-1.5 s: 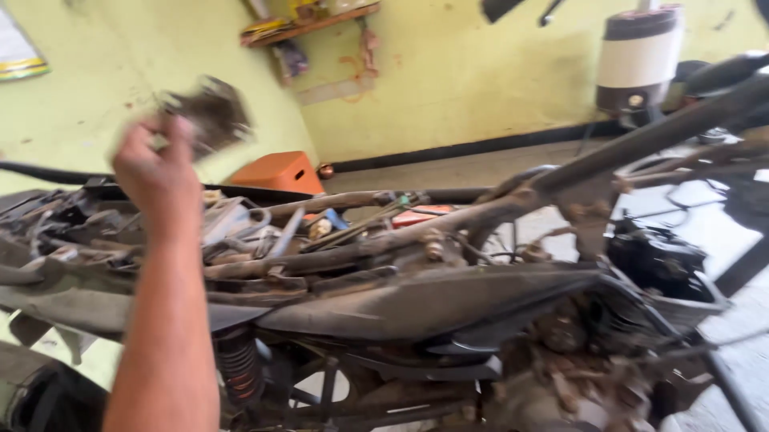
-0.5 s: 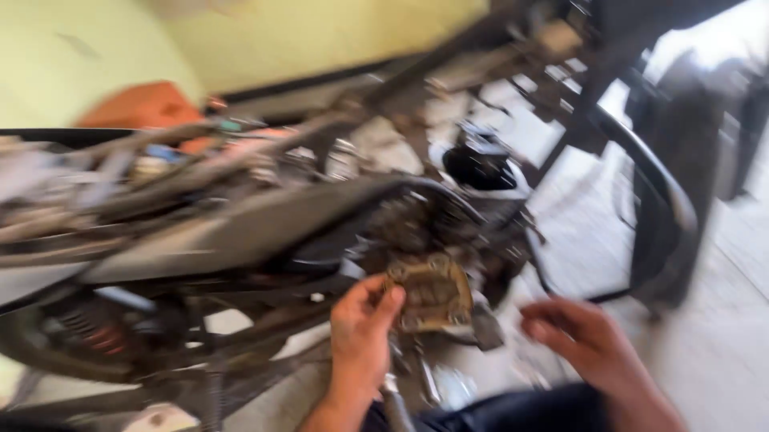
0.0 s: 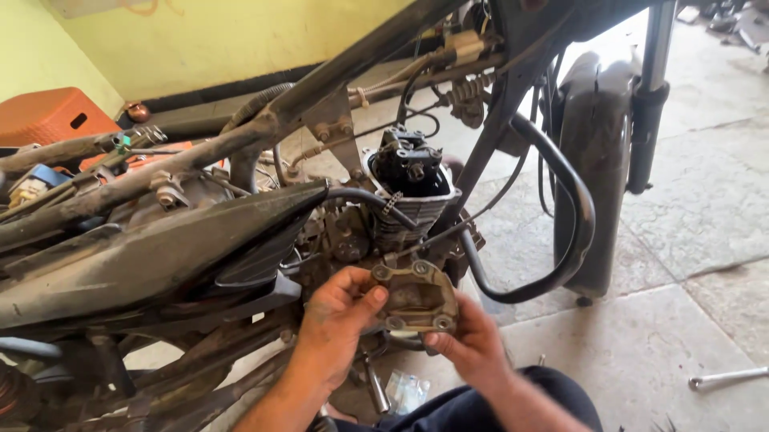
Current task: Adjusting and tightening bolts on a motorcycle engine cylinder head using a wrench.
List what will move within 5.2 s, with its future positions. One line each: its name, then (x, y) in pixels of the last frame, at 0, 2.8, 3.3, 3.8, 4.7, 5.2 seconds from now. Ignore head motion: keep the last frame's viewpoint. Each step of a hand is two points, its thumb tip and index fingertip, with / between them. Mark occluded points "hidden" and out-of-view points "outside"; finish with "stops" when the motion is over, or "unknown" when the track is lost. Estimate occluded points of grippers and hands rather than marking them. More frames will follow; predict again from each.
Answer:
square metal cylinder head plate: (415, 296) (373, 159) stops
bunch of long steel bolts: hidden hidden hidden hidden (406, 359) outside
left hand: (382, 289)/(381, 283) (27, 135)/(42, 120) (243, 121)/(246, 112) (442, 183)/(449, 180) (411, 291)/(419, 236) (454, 375)/(456, 317)
right hand: (430, 336)/(430, 295) (451, 287)/(464, 253) (422, 364)/(426, 340) (395, 388)/(393, 363) (495, 351)/(472, 328) outside/(447, 422)

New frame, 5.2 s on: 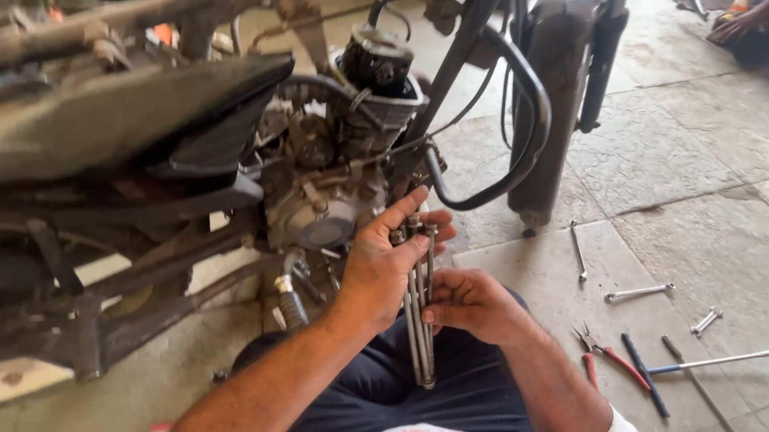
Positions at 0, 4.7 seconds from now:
left hand: (425, 236)/(427, 189) (381, 291)/(384, 277)
right hand: (426, 314)/(411, 295) (376, 36)/(388, 27)

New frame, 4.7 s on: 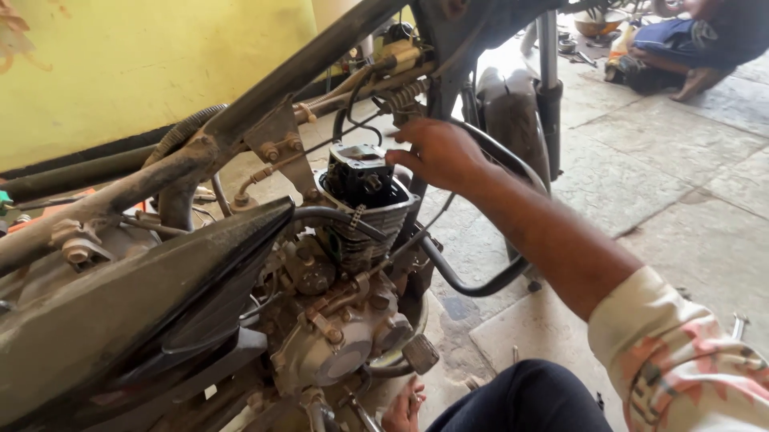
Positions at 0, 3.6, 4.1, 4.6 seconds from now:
single long steel bolt: hidden (369, 130) (370, 133) (356, 145)
right hand: (387, 158)/(393, 145) (396, 125)/(383, 105) (379, 111)/(377, 115) (385, 132)/(362, 139)

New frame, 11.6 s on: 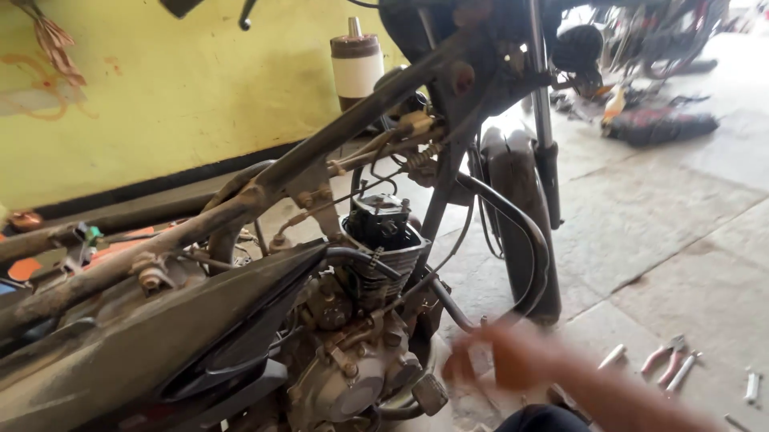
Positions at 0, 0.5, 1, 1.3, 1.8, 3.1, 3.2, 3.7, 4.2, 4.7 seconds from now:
T-handle socket wrench: hidden hidden hidden (318, 101) (342, 129) (351, 128) (353, 126) (366, 125) (370, 119) (374, 118)

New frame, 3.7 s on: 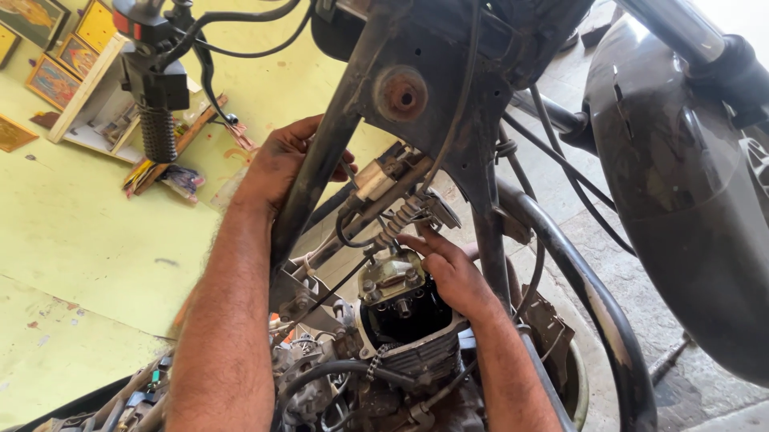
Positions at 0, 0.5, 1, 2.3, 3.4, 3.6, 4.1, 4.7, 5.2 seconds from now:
T-handle socket wrench: (350, 173) (350, 165) (359, 160) hidden hidden hidden hidden hidden hidden
left hand: (335, 147)/(345, 119) (339, 146)/(348, 123) (352, 140)/(364, 113) (364, 164)/(380, 165) (365, 189)/(372, 192) (376, 191)/(382, 194) (339, 267)/(343, 267) (348, 226)/(359, 225) (327, 193)/(331, 193)
right hand: (431, 261)/(418, 225) (426, 257)/(420, 225) (428, 252)/(418, 223) (429, 253)/(423, 229) (434, 262)/(417, 237) (433, 262)/(419, 237) (428, 259)/(417, 239) (424, 259)/(411, 231) (411, 247)/(415, 236)

